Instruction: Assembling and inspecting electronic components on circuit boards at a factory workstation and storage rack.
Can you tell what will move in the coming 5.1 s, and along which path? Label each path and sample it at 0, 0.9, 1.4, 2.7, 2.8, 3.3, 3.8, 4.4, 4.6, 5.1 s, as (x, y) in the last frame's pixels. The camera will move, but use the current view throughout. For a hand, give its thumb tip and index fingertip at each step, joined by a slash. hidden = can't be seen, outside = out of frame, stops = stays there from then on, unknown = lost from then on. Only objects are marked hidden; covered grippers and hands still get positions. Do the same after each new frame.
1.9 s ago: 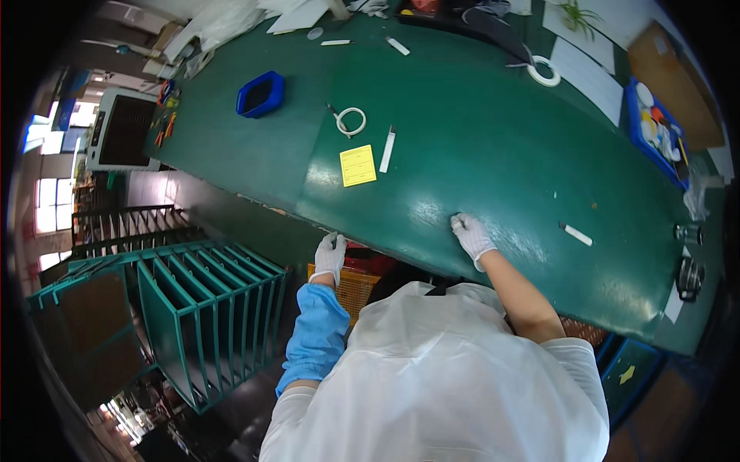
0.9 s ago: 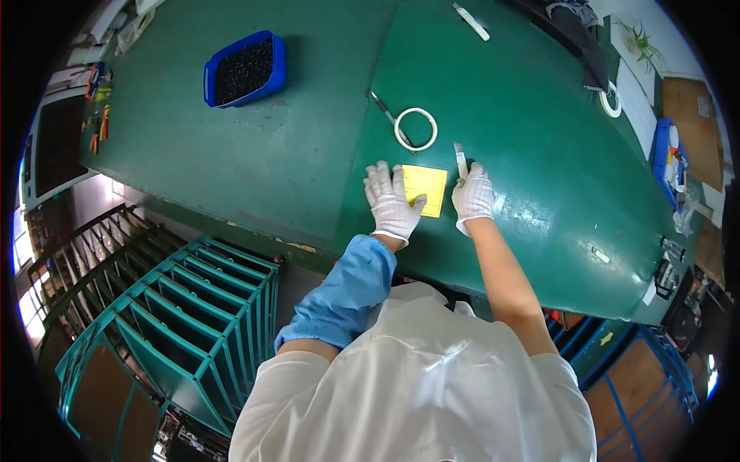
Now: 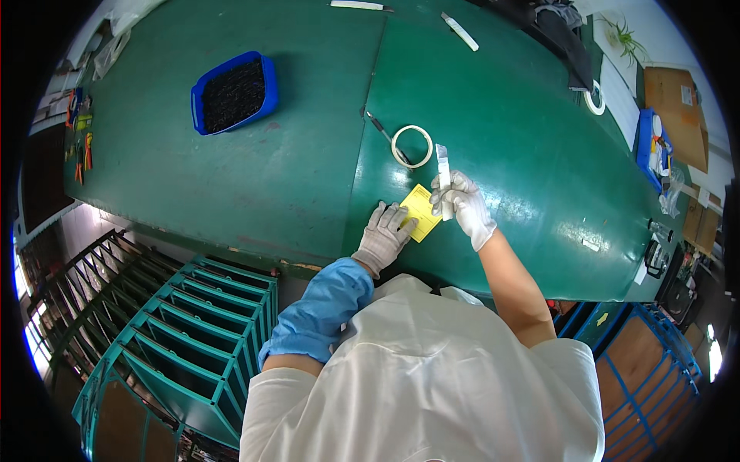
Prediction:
yellow paper pad: (419, 213) (424, 167) (431, 39) (444, 16) (445, 16) (456, 17) stops
white-handled blade knife: (444, 181) (442, 112) (514, 60) hidden hidden (489, 110) (476, 75) (442, 44) (448, 42) (467, 47)
thin roll of masking tape: (412, 146) (463, 97) (529, 55) (521, 46) stops
black pen: (386, 136) (426, 97) (504, 43) (496, 37) stops
left hand: (408, 239)/(414, 222) (414, 198)/(420, 179) (434, 67)/(430, 49) (440, 41)/(440, 22) (438, 41)/(440, 24) (469, 114)/(470, 105) (458, 98)/(457, 82) (345, 13)/outside (345, 11)/(348, 6) (343, 16)/(336, 15)
right hand: (446, 198)/(435, 185) (451, 116)/(454, 111) (516, 66)/(522, 61) (499, 24)/(500, 31) (490, 37)/(491, 42) (470, 106)/(466, 110) (466, 71)/(465, 84) (446, 51)/(450, 37) (450, 52)/(452, 38) (472, 50)/(476, 39)

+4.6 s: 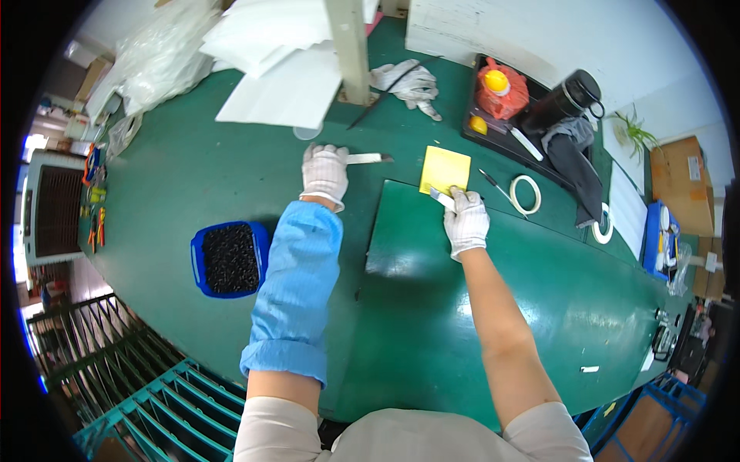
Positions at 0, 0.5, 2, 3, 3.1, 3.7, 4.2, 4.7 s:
white-handled blade knife: (445, 200) (463, 204) (466, 214) (436, 336) (433, 339) (376, 458) outside outside
white-handled blade knife: (361, 158) (347, 158) (424, 204) (412, 335) (408, 347) (327, 461) outside outside
left hand: (337, 161)/(340, 153) (336, 164)/(330, 163) (410, 223)/(410, 211) (410, 370)/(412, 357) (387, 379)/(385, 358) outside/(345, 461) outside outside
right hand: (448, 206)/(451, 189) (471, 203)/(476, 188) (474, 208)/(481, 198) (410, 347)/(404, 324) (408, 358)/(399, 336) outside/(367, 450) outside outside

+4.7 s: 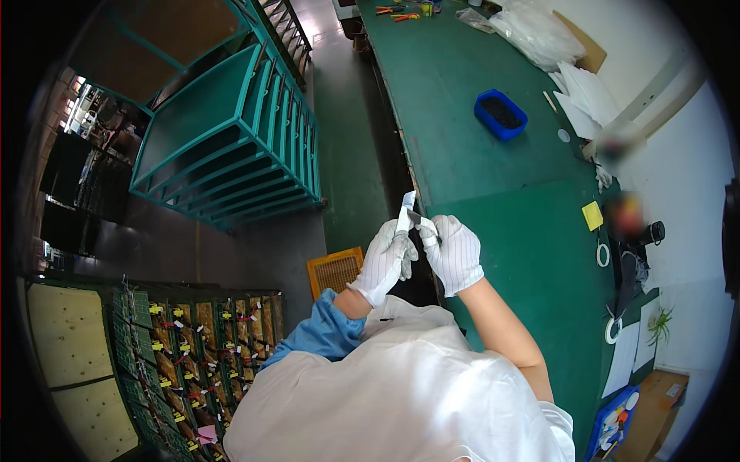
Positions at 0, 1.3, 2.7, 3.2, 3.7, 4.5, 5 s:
white-handled blade knife: (424, 224) (388, 225) (422, 176) (554, 228) hidden hidden hidden
white-handled blade knife: (405, 214) (366, 237) (368, 170) hidden hidden hidden hidden
left hand: (402, 233)/(411, 227) (367, 227)/(361, 255) (375, 173)/(377, 180) (440, 171)/(440, 169) (386, 146)/(386, 149) (348, 36)/(352, 38) (342, 13)/(343, 17)
right hand: (423, 228)/(433, 229) (385, 226)/(403, 224) (408, 173)/(417, 191) (545, 214)/(536, 223) (473, 162)/(476, 161) (418, 102)/(428, 105) (422, 29)/(440, 29)

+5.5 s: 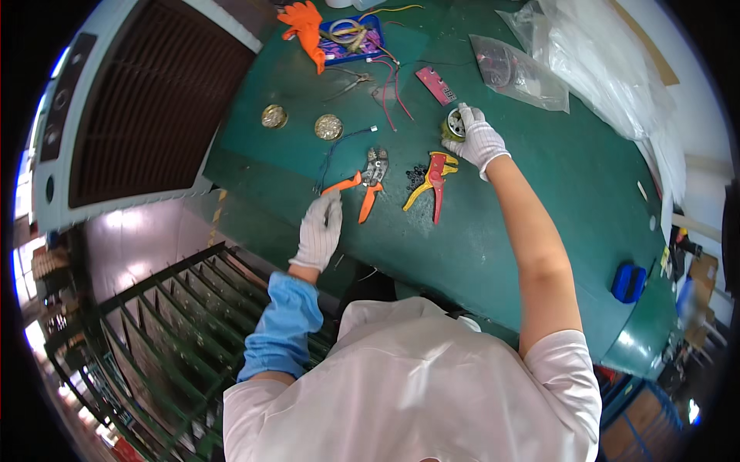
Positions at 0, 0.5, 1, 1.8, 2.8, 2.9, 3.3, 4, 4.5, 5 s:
open yellow-green tin can: (456, 127) (424, 143) (414, 119) (407, 130) (403, 127) (404, 127) (417, 133) (419, 121) (426, 125) (427, 132)
left hand: (338, 207)/(336, 193) (428, 167)/(418, 114) (429, 138)/(406, 101) (420, 147)/(397, 105) (417, 146)/(392, 108) (417, 145)/(392, 107) (426, 150)/(410, 113) (433, 141)/(410, 105) (437, 143)/(418, 107) (437, 149)/(420, 113)
right hand: (448, 142)/(463, 103) (425, 159)/(435, 112) (443, 201)/(459, 190) (403, 198)/(412, 162) (413, 186)/(410, 178) (416, 180)/(410, 170) (430, 136)/(431, 134) (452, 141)/(456, 141) (441, 159)/(443, 156) (445, 121)/(451, 116)

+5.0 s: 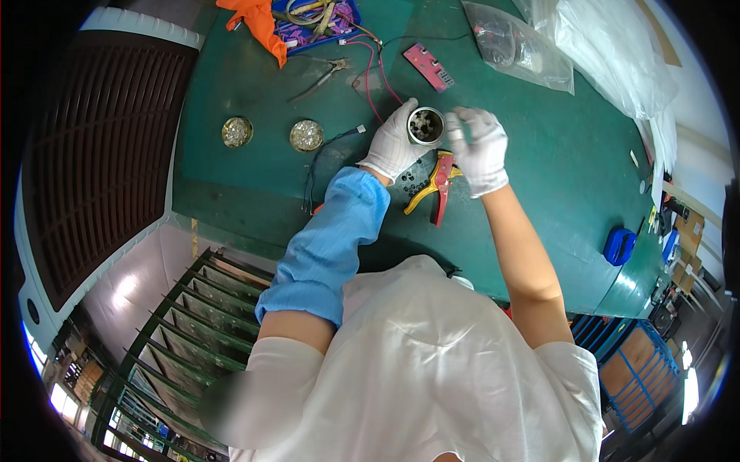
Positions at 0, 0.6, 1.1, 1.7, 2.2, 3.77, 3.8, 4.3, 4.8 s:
left hand: (436, 143)/(413, 102) (401, 202)/(428, 169) (413, 194)/(427, 168) (418, 185)/(416, 181) (425, 175)/(418, 172) (425, 102)/(423, 99) (407, 91)/(410, 93) (411, 117)/(415, 109) (443, 131)/(442, 120)
right hand: (452, 121)/(458, 115) (473, 164)/(482, 153) (466, 170)/(473, 162) (436, 185)/(453, 172) (446, 183)/(459, 172) (457, 183)/(462, 175) (457, 183)/(462, 175) (460, 186)/(464, 179) (463, 190)/(470, 182)

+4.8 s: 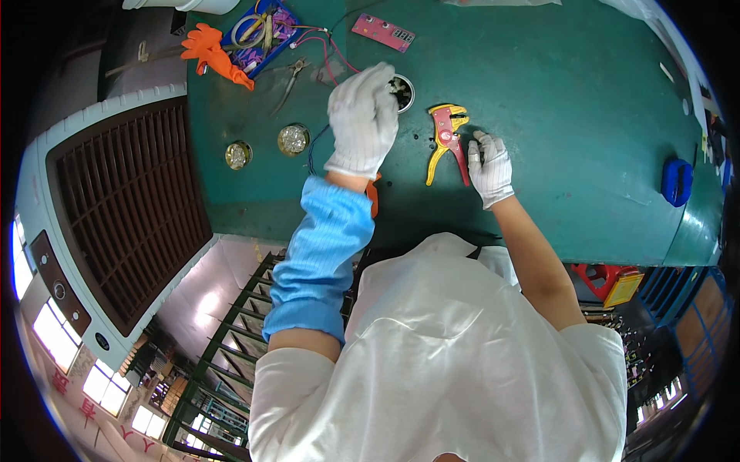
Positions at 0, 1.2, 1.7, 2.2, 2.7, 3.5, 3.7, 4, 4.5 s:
red and yellow wire stripper: (446, 136) (444, 136) (451, 135) (457, 129) (454, 127) (453, 130) (452, 129) (463, 126) (440, 130)
left hand: (398, 93)/(394, 82) (428, 154)/(422, 115) (438, 142)/(429, 111) (437, 133)/(433, 130) (406, 127)/(402, 121) (422, 138)/(422, 116) (430, 143)/(423, 128) (447, 137)/(440, 133) (425, 141)/(419, 135)
right hand: (472, 146)/(477, 135) (457, 157)/(467, 151) (461, 156)/(470, 153) (461, 152)/(472, 151) (461, 150)/(470, 147) (461, 151)/(469, 149) (459, 152)/(468, 149) (470, 147)/(479, 149) (451, 156)/(459, 153)

